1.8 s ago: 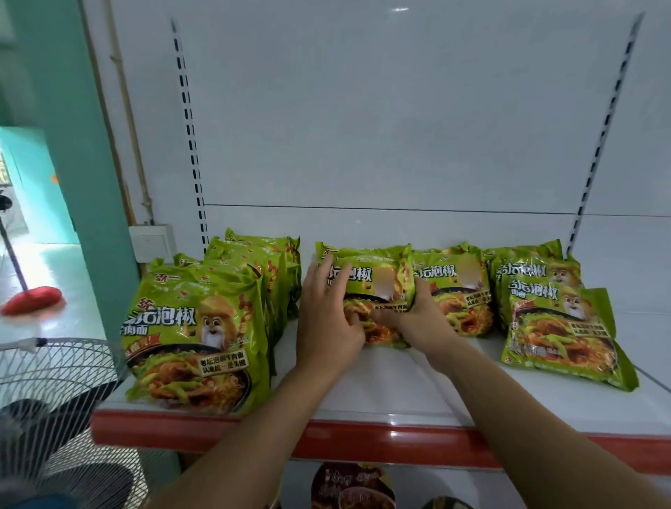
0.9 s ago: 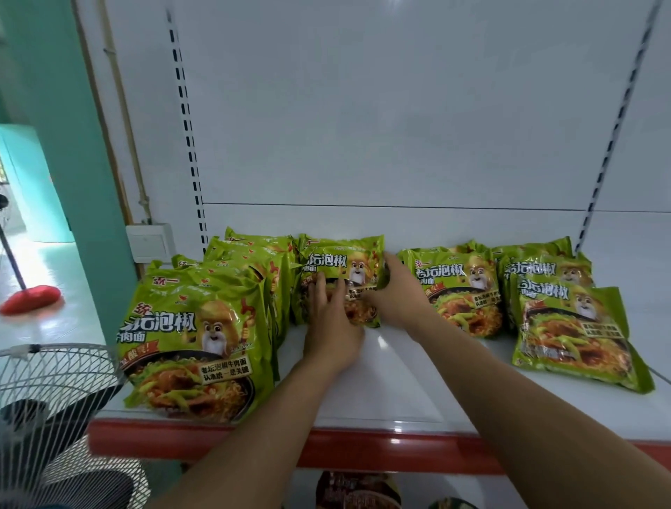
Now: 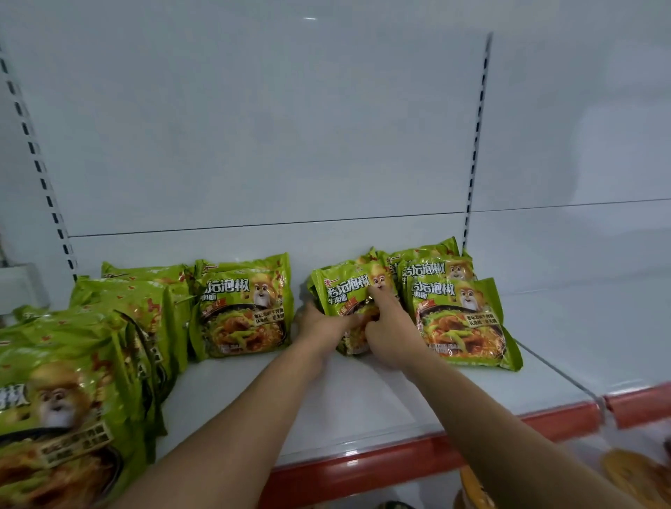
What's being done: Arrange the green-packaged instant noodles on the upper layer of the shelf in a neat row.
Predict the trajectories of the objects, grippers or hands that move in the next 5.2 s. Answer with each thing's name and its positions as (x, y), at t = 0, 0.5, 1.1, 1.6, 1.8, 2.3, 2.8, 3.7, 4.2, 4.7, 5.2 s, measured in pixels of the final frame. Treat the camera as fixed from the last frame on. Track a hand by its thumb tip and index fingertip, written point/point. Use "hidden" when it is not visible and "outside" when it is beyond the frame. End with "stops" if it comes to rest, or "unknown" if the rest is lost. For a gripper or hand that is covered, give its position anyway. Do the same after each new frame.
bunch of green noodle packets: (353, 301) (332, 298) (276, 333) (257, 336) (257, 336) (242, 333) (242, 333) (229, 333) stops
bunch of green noodle packets: (459, 317) (459, 317) (459, 317) (459, 317) (459, 317) (459, 317) (459, 317) (453, 321) (448, 309) (451, 305) (414, 330)
left hand: (371, 314)/(330, 295) (338, 318)/(311, 289) (260, 339)/(234, 303) (284, 354)/(241, 284) (273, 359)/(240, 289) (241, 357)/(210, 290) (244, 371)/(225, 295) (452, 346)/(416, 324) (464, 336)/(435, 306) (474, 331)/(426, 292) (412, 363)/(382, 313)
right hand: (373, 322)/(368, 281) (338, 310)/(373, 259) (292, 317)/(305, 293) (273, 312)/(291, 290) (279, 313)/(281, 288) (261, 321)/(272, 292) (262, 331)/(280, 314) (471, 295)/(486, 274) (459, 306)/(469, 293) (462, 306)/(479, 285) (428, 344)/(441, 300)

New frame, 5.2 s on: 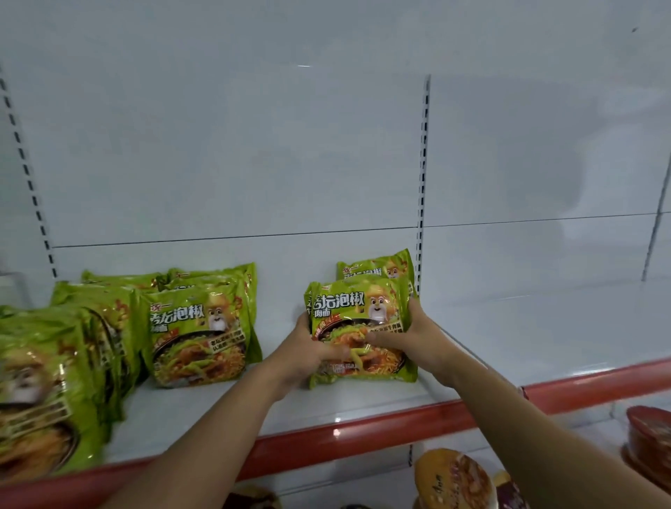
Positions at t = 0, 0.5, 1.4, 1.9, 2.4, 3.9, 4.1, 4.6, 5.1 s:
bunch of green noodle packets: (359, 330) (256, 349) (157, 365) (154, 370) (143, 340) stops
green noodle packet: (375, 271) (375, 271) (375, 271) (375, 271) (373, 287) (332, 275) (274, 300) (197, 363) (192, 367)
green noodle packet: (42, 404) (42, 404) (42, 404) (42, 404) (42, 404) (42, 404) (42, 404) (25, 398) (34, 398)
left hand: (351, 357)/(331, 315) (246, 363)/(192, 303) (164, 415)/(183, 330) (195, 400)/(201, 325) (343, 353)/(339, 342) (277, 324)/(242, 274) (186, 390)/(164, 331) (62, 450)/(6, 358) (69, 442)/(8, 348)
right hand: (364, 339)/(382, 302) (265, 361)/(289, 318) (187, 375)/(207, 332) (215, 353)/(232, 321) (346, 307)/(350, 298) (325, 297)/(333, 282) (260, 327)/(273, 307) (163, 405)/(206, 380) (155, 428)/(204, 402)

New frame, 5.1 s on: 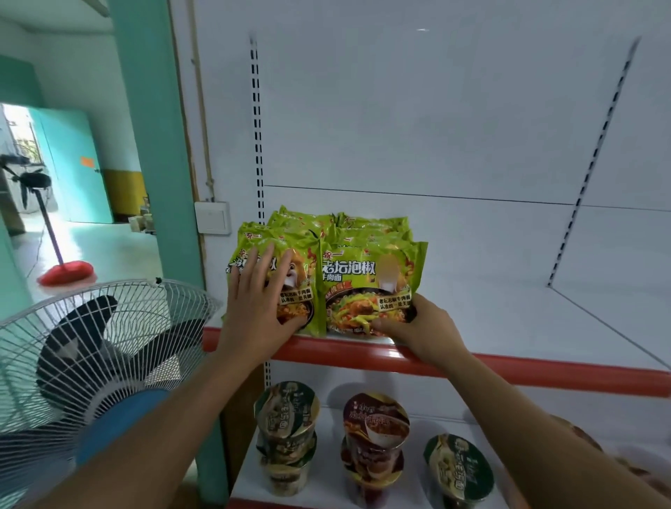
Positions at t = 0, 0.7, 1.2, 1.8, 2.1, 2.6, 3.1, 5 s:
green noodle packet: (370, 289) (353, 287) (355, 288) (351, 287) (357, 286) (351, 288) (367, 290) (366, 287)
left hand: (310, 316)/(286, 247) (293, 282)/(242, 240) (296, 281)/(245, 222) (312, 306)/(290, 228) (310, 311)/(288, 235) (295, 325)/(275, 241) (295, 324)/(274, 242) (234, 206)/(265, 234)
right hand: (370, 319)/(394, 312) (337, 288)/(396, 255) (362, 276)/(430, 248) (337, 285)/(373, 238) (337, 291)/(376, 243) (348, 320)/(413, 256) (372, 315)/(406, 303) (425, 217)/(395, 245)

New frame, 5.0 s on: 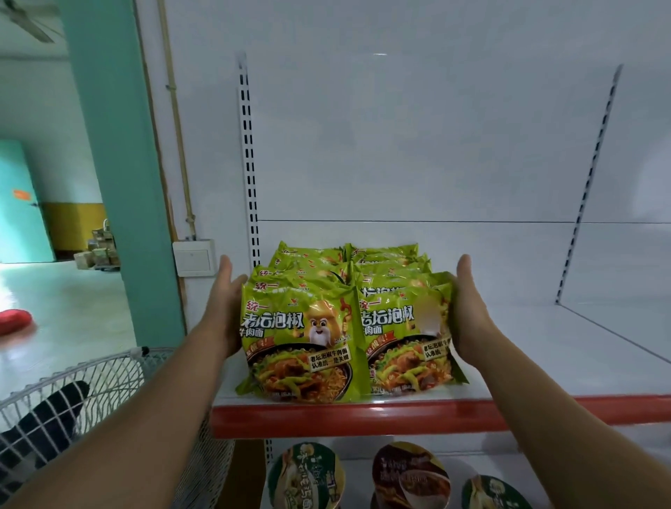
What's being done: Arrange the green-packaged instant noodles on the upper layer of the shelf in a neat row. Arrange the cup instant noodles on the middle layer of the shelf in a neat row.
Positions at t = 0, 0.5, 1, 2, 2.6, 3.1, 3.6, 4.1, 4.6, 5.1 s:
stack of green noodle cups: (306, 480) (306, 480) (306, 480) (306, 480) (306, 480) (306, 480) (306, 480) (306, 480) (311, 500) (308, 499)
right hand: (462, 251)/(419, 280) (442, 244)/(418, 271) (420, 232)/(400, 259) (414, 247)/(442, 227) (400, 342)/(446, 320) (477, 368)/(486, 351) (456, 469)/(459, 461) outside outside/(341, 505) outside/(339, 504)

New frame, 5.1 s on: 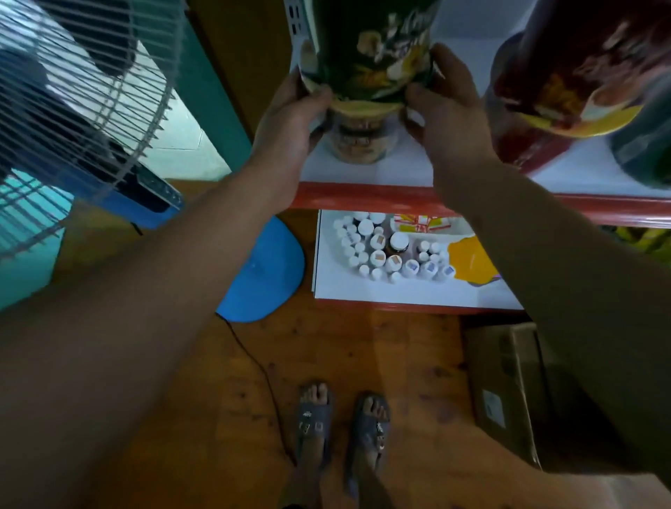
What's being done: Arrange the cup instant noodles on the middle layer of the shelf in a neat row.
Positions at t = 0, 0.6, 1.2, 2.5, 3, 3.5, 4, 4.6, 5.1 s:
stack of green noodle cups: (365, 73) (363, 69) (357, 51) (360, 42) (357, 42) (355, 43) (357, 40) (353, 40) (350, 45)
left hand: (328, 100)/(325, 71) (320, 69)/(300, 33) (351, 79)/(323, 28) (351, 84)/(316, 6) (351, 111)/(309, 16) (352, 108)/(303, 14) (349, 109)/(298, 13) (345, 112)/(295, 19) (321, 121)/(287, 64)
right hand: (410, 105)/(428, 65) (416, 71)/(425, 39) (409, 70)/(400, 25) (382, 89)/(414, 26) (388, 99)/(409, 39) (393, 97)/(406, 35) (391, 94)/(407, 27) (387, 98)/(404, 37) (417, 118)/(440, 69)

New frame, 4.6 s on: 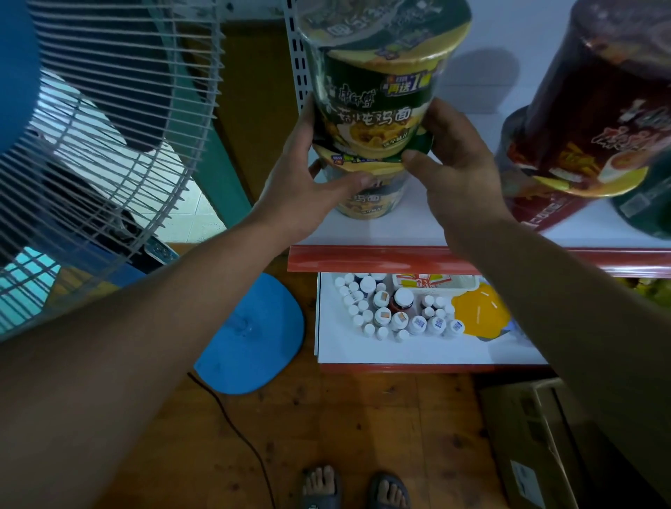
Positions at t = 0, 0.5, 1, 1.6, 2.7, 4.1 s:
stack of dark red noodle cups: (592, 128) (592, 128) (592, 128) (567, 140) (528, 128) (570, 120)
left hand: (367, 178)/(316, 99) (353, 187)/(317, 136) (579, 203)/(535, 144) (536, 168)/(492, 137) (480, 124)/(471, 118) (540, 146)/(503, 85)
right hand: (408, 164)/(418, 112) (442, 182)/(458, 138) (648, 207)/(643, 181) (643, 152)/(618, 145) (589, 159)/(587, 142) (613, 169)/(603, 109)

